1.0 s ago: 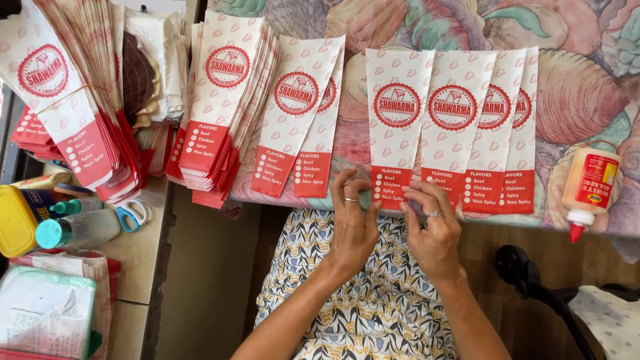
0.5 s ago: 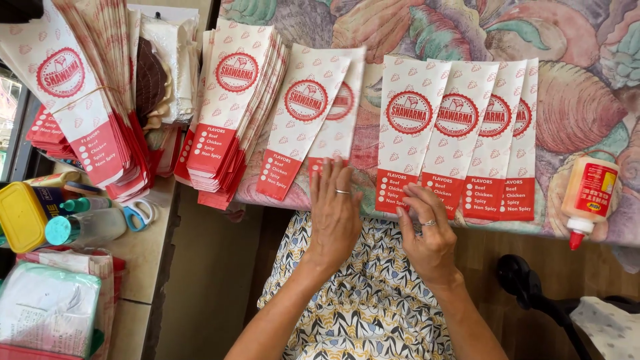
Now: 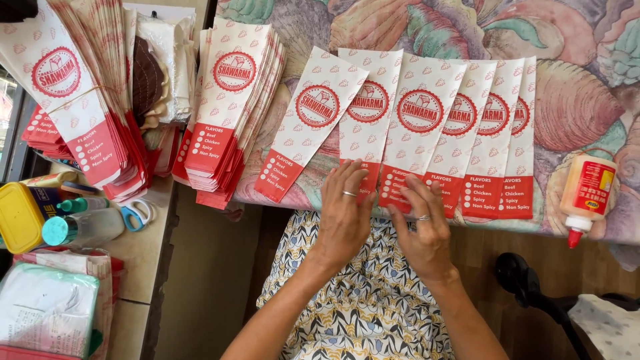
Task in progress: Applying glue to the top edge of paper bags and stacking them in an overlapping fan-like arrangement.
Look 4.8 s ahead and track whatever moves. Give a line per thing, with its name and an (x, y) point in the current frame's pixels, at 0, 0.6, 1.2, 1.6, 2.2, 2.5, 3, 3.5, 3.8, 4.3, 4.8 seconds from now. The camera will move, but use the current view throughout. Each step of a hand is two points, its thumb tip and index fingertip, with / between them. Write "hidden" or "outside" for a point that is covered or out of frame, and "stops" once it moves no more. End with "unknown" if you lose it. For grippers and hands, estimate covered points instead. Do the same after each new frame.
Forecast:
red and white shawarma paper bag: (416, 133) (442, 131) stops
red and white shawarma paper bag: (365, 126) (367, 131) (372, 132) (372, 130) (371, 129) (371, 129) (370, 131) (372, 131) (374, 132) (396, 134) (400, 135)
red and white shawarma paper bag: (307, 126) (307, 126) (307, 126) (307, 126) (307, 126) (307, 126) (307, 126) (307, 126) (305, 126) (349, 122) (346, 129)
left hand: (369, 192)/(366, 173) (354, 212)/(355, 195) (354, 207)/(354, 209) (358, 202)/(350, 200) (349, 195)/(344, 193) (366, 198)/(346, 184) (346, 196)/(337, 184) (346, 194)/(335, 183) (323, 176)/(311, 157) (382, 187)/(366, 156) (341, 211)/(344, 192)
right hand: (391, 205)/(401, 190) (366, 216)/(368, 200) (376, 211)/(376, 210) (372, 205)/(377, 210) (378, 197)/(378, 197) (379, 200)/(378, 199) (372, 199)/(381, 197) (375, 202)/(381, 197) (375, 205)/(370, 194) (401, 205)/(400, 186) (353, 214)/(353, 200)

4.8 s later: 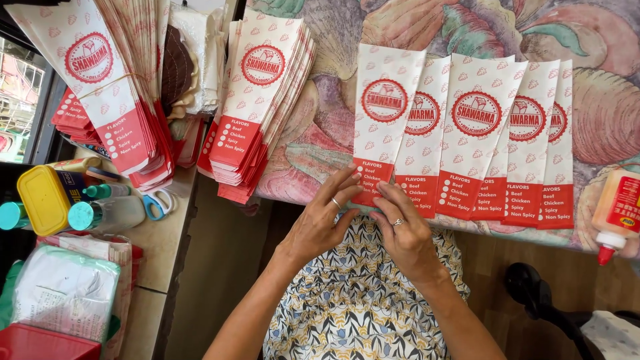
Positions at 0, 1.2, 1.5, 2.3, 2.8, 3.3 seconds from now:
left hand: (359, 208)/(364, 189) (368, 197)/(352, 192) (350, 193)/(347, 191) (355, 190)/(347, 180) (371, 194)/(352, 176) (355, 193)/(357, 182)
right hand: (372, 212)/(373, 198) (372, 198)/(378, 202) (377, 197)/(381, 196) (379, 197)/(383, 195) (381, 195)/(385, 193) (386, 200)/(389, 194)

